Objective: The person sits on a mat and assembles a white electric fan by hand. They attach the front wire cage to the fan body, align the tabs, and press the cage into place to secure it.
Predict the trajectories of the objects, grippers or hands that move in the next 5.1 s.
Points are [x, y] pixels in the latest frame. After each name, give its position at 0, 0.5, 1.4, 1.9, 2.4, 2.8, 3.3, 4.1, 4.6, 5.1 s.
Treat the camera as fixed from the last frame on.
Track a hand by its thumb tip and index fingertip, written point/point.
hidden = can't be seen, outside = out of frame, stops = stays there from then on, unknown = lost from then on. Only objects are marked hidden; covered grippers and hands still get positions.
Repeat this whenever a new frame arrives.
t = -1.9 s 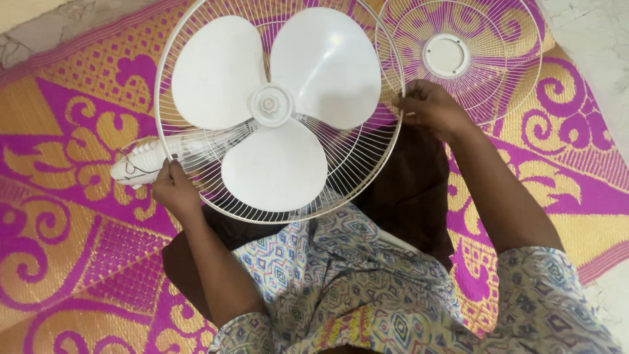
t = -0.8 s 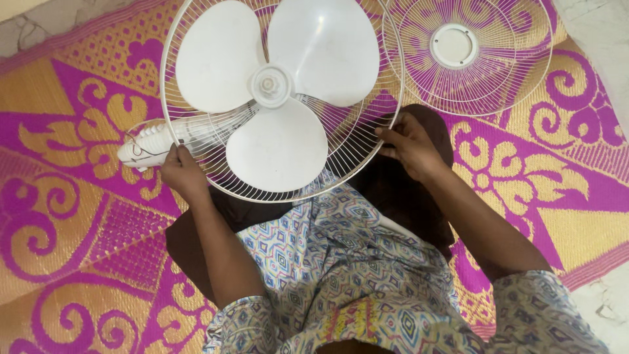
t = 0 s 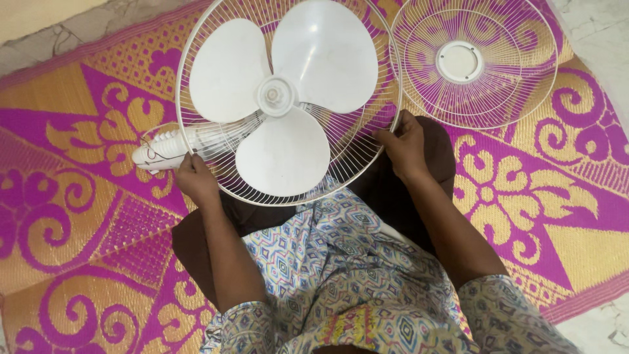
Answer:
white fan body with blades and rear cage: [276, 95] [281, 88] [279, 82] [282, 80] [282, 78] stops
left hand: [194, 155]/[198, 156] [266, 161]/[256, 149] [353, 156]/[353, 139] [337, 154]/[343, 128] [341, 153]/[347, 128] [346, 150]/[351, 123] [347, 137]/[349, 127] [349, 142]/[350, 134] [351, 145]/[349, 140] [351, 151]/[351, 145]
right hand: [376, 131]/[381, 122] [380, 113]/[388, 107] [374, 121]/[385, 99] [360, 125]/[368, 95] [363, 127]/[372, 102] [375, 118]/[388, 100] [358, 135]/[359, 127] [363, 132]/[362, 131] [359, 139]/[362, 137] [361, 142]/[365, 141]

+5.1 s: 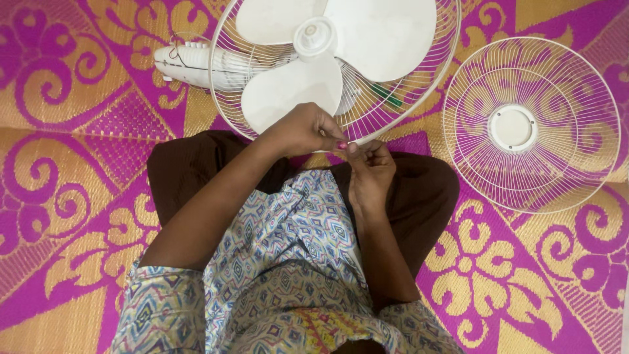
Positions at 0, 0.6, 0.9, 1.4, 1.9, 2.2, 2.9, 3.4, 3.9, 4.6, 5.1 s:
white fan body with blades and rear cage: [314, 38] [311, 36] [302, 26] [289, 33] [289, 33] [292, 33] [292, 29] [306, 42] [307, 52] [297, 60] [303, 57]
left hand: [340, 149]/[344, 143] [333, 150]/[348, 134] [301, 147]/[310, 125] [280, 131]/[273, 117] [282, 131]/[276, 113] [283, 130]/[279, 111] [285, 128]/[278, 110] [271, 143]/[283, 141] [282, 158]/[284, 153] [284, 166]/[276, 163] [241, 139]/[241, 140]
right hand: [354, 145]/[359, 146] [350, 150]/[358, 138] [342, 139]/[357, 138] [323, 126]/[331, 113] [315, 120]/[331, 108] [315, 120]/[333, 108] [320, 119]/[335, 108] [325, 139]/[341, 147] [320, 170]/[315, 165] [316, 176]/[310, 168] [259, 163]/[261, 153]

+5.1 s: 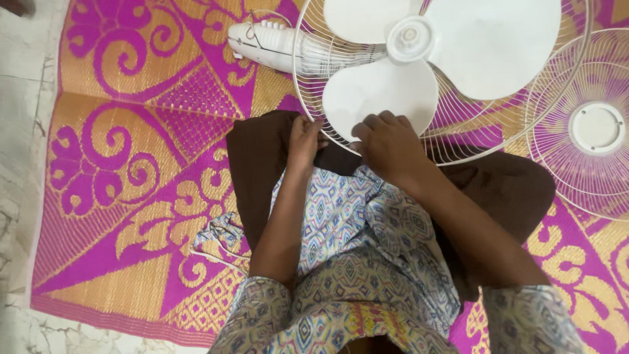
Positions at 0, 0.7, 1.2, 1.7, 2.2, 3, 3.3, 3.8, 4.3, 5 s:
white fan body with blades and rear cage: [411, 40] [408, 45] [409, 43] [415, 41] [413, 30] [393, 24] [395, 20] [394, 10] [396, 13] [405, 7]
left hand: [319, 122]/[318, 123] [317, 119]/[313, 121] [316, 121]/[312, 120] [320, 115]/[315, 117] [330, 129]/[326, 109] [328, 111]/[327, 108] [333, 112]/[327, 107] [346, 117]/[345, 109] [365, 120]/[363, 111] [359, 117]/[368, 105]
right hand: [355, 148]/[358, 138] [318, 115]/[317, 83] [318, 111]/[317, 84] [348, 157]/[342, 138] [358, 138]/[351, 123] [360, 133]/[355, 118] [359, 129]/[355, 115] [365, 124]/[366, 110] [408, 115]/[430, 97] [402, 113]/[431, 100]

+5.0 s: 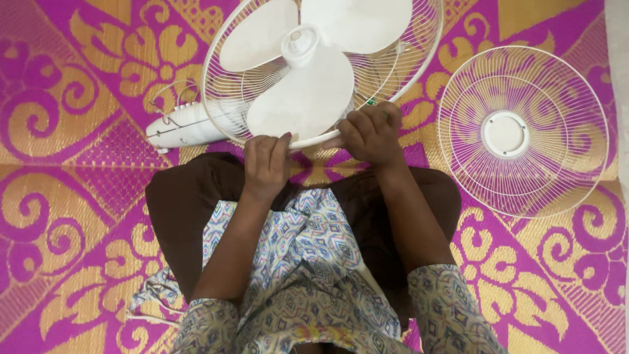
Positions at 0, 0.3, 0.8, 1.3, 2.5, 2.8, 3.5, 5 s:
white fan body with blades and rear cage: [301, 45] [303, 49] [304, 49] [306, 60] [317, 72] [316, 84] [317, 93] [321, 74]
left hand: [284, 147]/[286, 135] [288, 144]/[288, 132] [311, 152]/[301, 137] [324, 159]/[318, 149] [361, 177]/[355, 173] [385, 186]/[375, 176] [410, 148]/[423, 117] [411, 130]/[419, 113]
right hand: [322, 138]/[343, 124] [322, 142]/[347, 124] [322, 144]/[342, 126] [364, 139]/[389, 98] [436, 99]/[454, 82] [432, 110]/[434, 105] [437, 118]/[444, 117] [385, 157]/[423, 133]

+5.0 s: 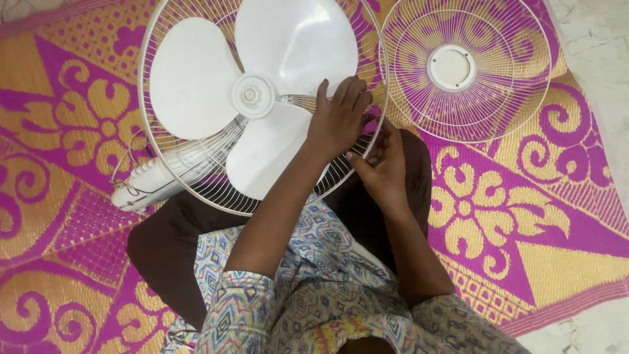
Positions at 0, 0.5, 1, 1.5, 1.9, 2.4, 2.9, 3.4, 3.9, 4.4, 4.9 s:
white fan body with blades and rear cage: [253, 95] [253, 93] [235, 102] [236, 89] [238, 98] [232, 99] [224, 102] [232, 98] [253, 100] [274, 109] [270, 99]
white front wire cage: [451, 68] [451, 68] [451, 68] [451, 68] [451, 68] [451, 68] [449, 77] [449, 82] [458, 45] outside [302, 72]
left hand: [365, 114]/[366, 95] [362, 123]/[367, 97] [308, 203]/[297, 194] [288, 204]/[284, 193] [264, 198]/[260, 189] [159, 182]/[149, 174] [150, 185]/[144, 173] [159, 181]/[149, 172] [197, 193]/[170, 174] [221, 197]/[192, 172] [211, 188]/[192, 166]
right hand: [349, 154]/[376, 116] [353, 152]/[381, 115] [339, 158]/[340, 148] [299, 202]/[300, 190] [303, 206]/[302, 200] [319, 198]/[322, 189] [413, 148]/[425, 139] [434, 129]/[436, 129] unknown

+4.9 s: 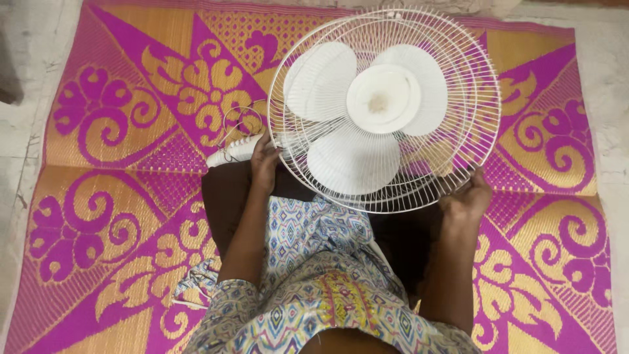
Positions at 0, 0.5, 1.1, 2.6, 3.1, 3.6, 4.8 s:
white fan body with blades and rear cage: [358, 104] [360, 101] [353, 95] [358, 105] [359, 102] [361, 103] [370, 99]
white front wire cage: [383, 99] [369, 99] [358, 89] [359, 106] [358, 102] [360, 103] [372, 99]
left hand: [278, 152]/[271, 130] [271, 126]/[263, 110] [275, 97]/[265, 81] [276, 110]/[271, 87] [271, 114]/[267, 90] [277, 110]/[264, 89] [296, 96]/[278, 75]
right hand: [478, 171]/[469, 155] [465, 162]/[463, 150] [448, 153]/[472, 138] [421, 144]/[448, 128] [424, 136]/[447, 121] [438, 142]/[471, 124] [432, 146]/[467, 124]

